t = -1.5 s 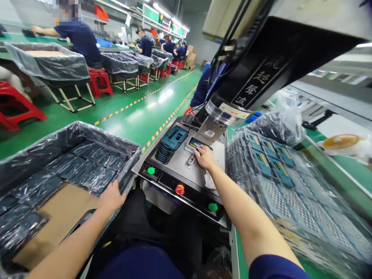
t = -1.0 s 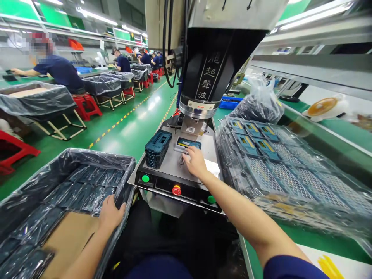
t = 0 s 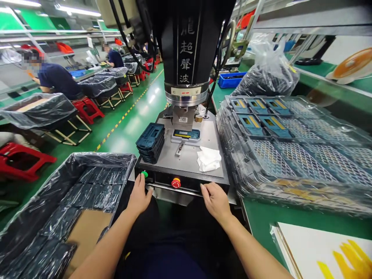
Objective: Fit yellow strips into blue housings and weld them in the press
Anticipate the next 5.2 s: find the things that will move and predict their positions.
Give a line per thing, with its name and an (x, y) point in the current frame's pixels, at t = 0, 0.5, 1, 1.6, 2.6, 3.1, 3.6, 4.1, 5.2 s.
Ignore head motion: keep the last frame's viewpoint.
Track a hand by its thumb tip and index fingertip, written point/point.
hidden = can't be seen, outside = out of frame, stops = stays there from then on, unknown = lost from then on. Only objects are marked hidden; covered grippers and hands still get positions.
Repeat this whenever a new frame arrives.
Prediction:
blue housing with yellow strip: (187, 135) (187, 135) (187, 135) (188, 134) (187, 139) (167, 204) (170, 209) (171, 211) (163, 213)
left hand: (150, 188)/(143, 174) (125, 195)/(117, 193) (128, 198)/(125, 200) (129, 198)/(126, 199) (128, 197)/(124, 196) (158, 201)/(157, 192) (165, 203)/(163, 205) (167, 199)/(160, 189) (154, 194)/(156, 193)
right hand: (202, 185)/(202, 193) (201, 187)/(206, 199) (198, 162)/(202, 167) (187, 136)/(196, 137) (194, 142)/(196, 140) (172, 202)/(176, 203) (172, 205)/(179, 208) (178, 197)/(177, 205) (173, 199)/(172, 205)

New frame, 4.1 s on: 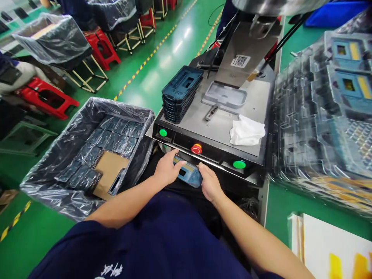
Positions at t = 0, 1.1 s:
blue housing with yellow strip: (188, 173) (180, 173)
left hand: (185, 162)/(179, 151) (174, 154)/(174, 154)

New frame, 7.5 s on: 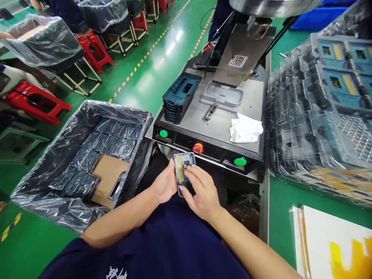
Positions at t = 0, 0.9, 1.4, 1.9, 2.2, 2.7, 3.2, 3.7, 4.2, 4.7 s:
blue housing: (185, 170) (229, 100) (223, 92) (218, 92) (220, 92) (227, 94) stops
yellow strip: (180, 170) (225, 104) (219, 95) (216, 95) (217, 95) (220, 95) (220, 95) hidden hidden hidden
left hand: (173, 159)/(189, 163) (144, 159)/(135, 154) (144, 160)/(139, 158) (143, 159)/(138, 157) (143, 159)/(138, 157) (165, 153)/(160, 140) (177, 154)/(173, 139) unknown
right hand: (182, 187)/(183, 171) (234, 113)/(241, 95) (231, 100)/(232, 96) (224, 95)/(225, 91) (218, 100)/(219, 100) (222, 147)/(225, 157) (230, 156)/(229, 165) (231, 160)/(231, 169) (232, 160)/(231, 170) (239, 146)/(238, 154)

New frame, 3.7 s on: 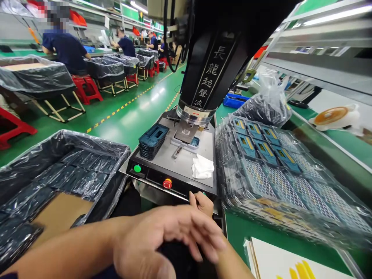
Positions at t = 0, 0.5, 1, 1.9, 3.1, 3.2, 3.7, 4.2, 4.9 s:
blue housing: (189, 140) (189, 140) (189, 140) (185, 137) (152, 211) (152, 213) (151, 211) (150, 214) (178, 184)
yellow strip: hidden hidden hidden (181, 139) (152, 203) (152, 204) (151, 204) (149, 206) (179, 174)
left hand: outside/(222, 239) outside/(182, 241) unknown
right hand: (191, 194)/(192, 203) (192, 194)/(193, 204) (195, 181)/(196, 188) (187, 142)/(189, 144) (158, 200)/(160, 201) (157, 206)/(159, 202) (159, 203)/(156, 203) (159, 203)/(155, 203) (186, 209)/(192, 178)

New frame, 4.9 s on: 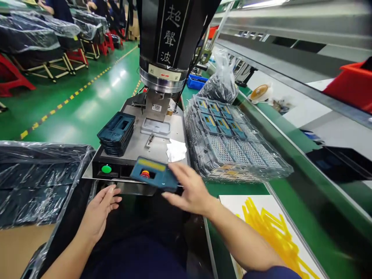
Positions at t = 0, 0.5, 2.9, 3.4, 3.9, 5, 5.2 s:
blue housing: (154, 174) (227, 144) hidden (218, 146) stops
yellow strip: (152, 164) (230, 139) hidden (217, 144) stops
blue housing: (117, 127) (117, 127) (102, 187) (120, 201) (133, 209) (129, 202) (130, 201)
yellow strip: hidden hidden hidden (170, 192) (144, 192) (137, 196) (137, 192)
left hand: (116, 188)/(117, 186) (109, 192)/(108, 189) (86, 178)/(118, 176) (122, 188)/(123, 192) (128, 197)/(131, 199) (122, 193)/(127, 193) (122, 193)/(127, 191)
right hand: (166, 194)/(167, 164) (222, 150)/(242, 145) unknown

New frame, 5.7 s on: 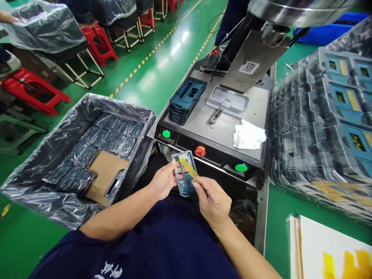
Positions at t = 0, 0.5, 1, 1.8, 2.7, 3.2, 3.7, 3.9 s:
blue housing: (185, 173) (188, 172) (188, 171) (196, 154) (229, 96) (226, 96) (236, 94) (236, 94)
yellow strip: (189, 168) (185, 170) (183, 169) (190, 156) (225, 99) (222, 98) (230, 96) (230, 96)
left hand: (176, 160)/(184, 164) (178, 163)/(187, 166) (182, 164)/(188, 166) (180, 163)/(184, 161) (158, 165)/(162, 165) (164, 166)/(166, 167) (172, 154)/(168, 145) (178, 153)/(173, 139)
right hand: (195, 183)/(191, 179) (186, 185)/(185, 183) (182, 182)/(183, 181) (200, 169)/(207, 147) (233, 104)/(235, 99) (226, 101)/(225, 103) (218, 134)/(216, 138) (229, 158)/(227, 170)

